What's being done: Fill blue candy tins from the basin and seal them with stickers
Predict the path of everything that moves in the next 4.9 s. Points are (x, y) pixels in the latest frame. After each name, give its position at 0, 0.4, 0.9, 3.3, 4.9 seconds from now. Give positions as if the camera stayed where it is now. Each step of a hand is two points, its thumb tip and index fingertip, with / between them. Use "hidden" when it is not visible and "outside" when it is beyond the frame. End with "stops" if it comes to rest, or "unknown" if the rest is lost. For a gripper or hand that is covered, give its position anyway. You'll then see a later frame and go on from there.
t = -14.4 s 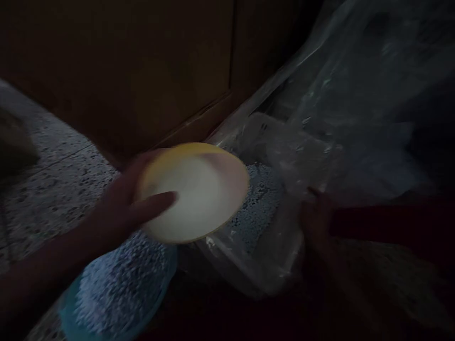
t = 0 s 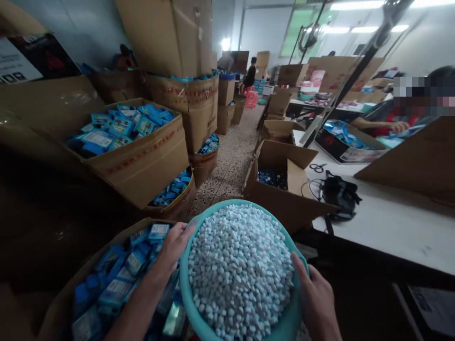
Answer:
teal basin of pale candies: (240, 272) (230, 187) (232, 145) (257, 86) (273, 78)
left hand: (198, 216)/(193, 223) (195, 159)/(191, 166) (214, 126)/(210, 134) unknown
right hand: (292, 254)/(292, 271) (265, 167)/(267, 180) (257, 139)/(257, 150) (264, 81)/(264, 85) (279, 77)/(279, 79)

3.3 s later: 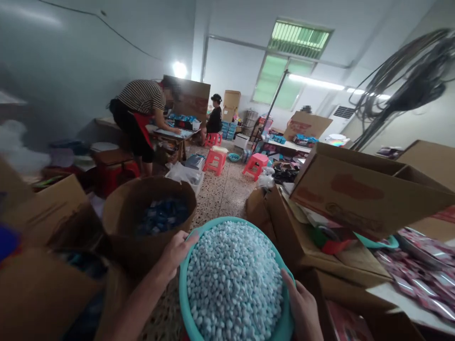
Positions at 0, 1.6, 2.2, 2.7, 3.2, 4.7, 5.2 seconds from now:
teal basin of pale candies: (235, 282) (254, 147) (266, 141) (278, 142) (292, 145) (305, 145) (305, 144)
right hand: (282, 270)/(281, 284) (268, 140)/(268, 144) (278, 138)/(277, 141) (290, 136)/(289, 139) (304, 142)/(302, 145) (316, 141)/(316, 143) (316, 141)/(315, 143)

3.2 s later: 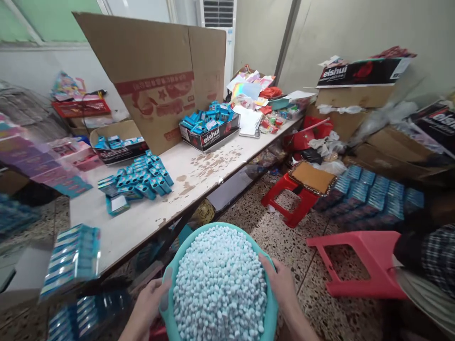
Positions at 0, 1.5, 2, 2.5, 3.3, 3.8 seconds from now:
teal basin of pale candies: (220, 286) (223, 161) (221, 157) stops
small white digital scale: (250, 131) (250, 131) (250, 131) (250, 131) (241, 136) (241, 138)
right hand: (261, 255)/(263, 269) (239, 137)/(242, 144) (236, 135)/(238, 141) (260, 122)/(260, 128) (249, 132)/(249, 134) (251, 133)/(250, 137)

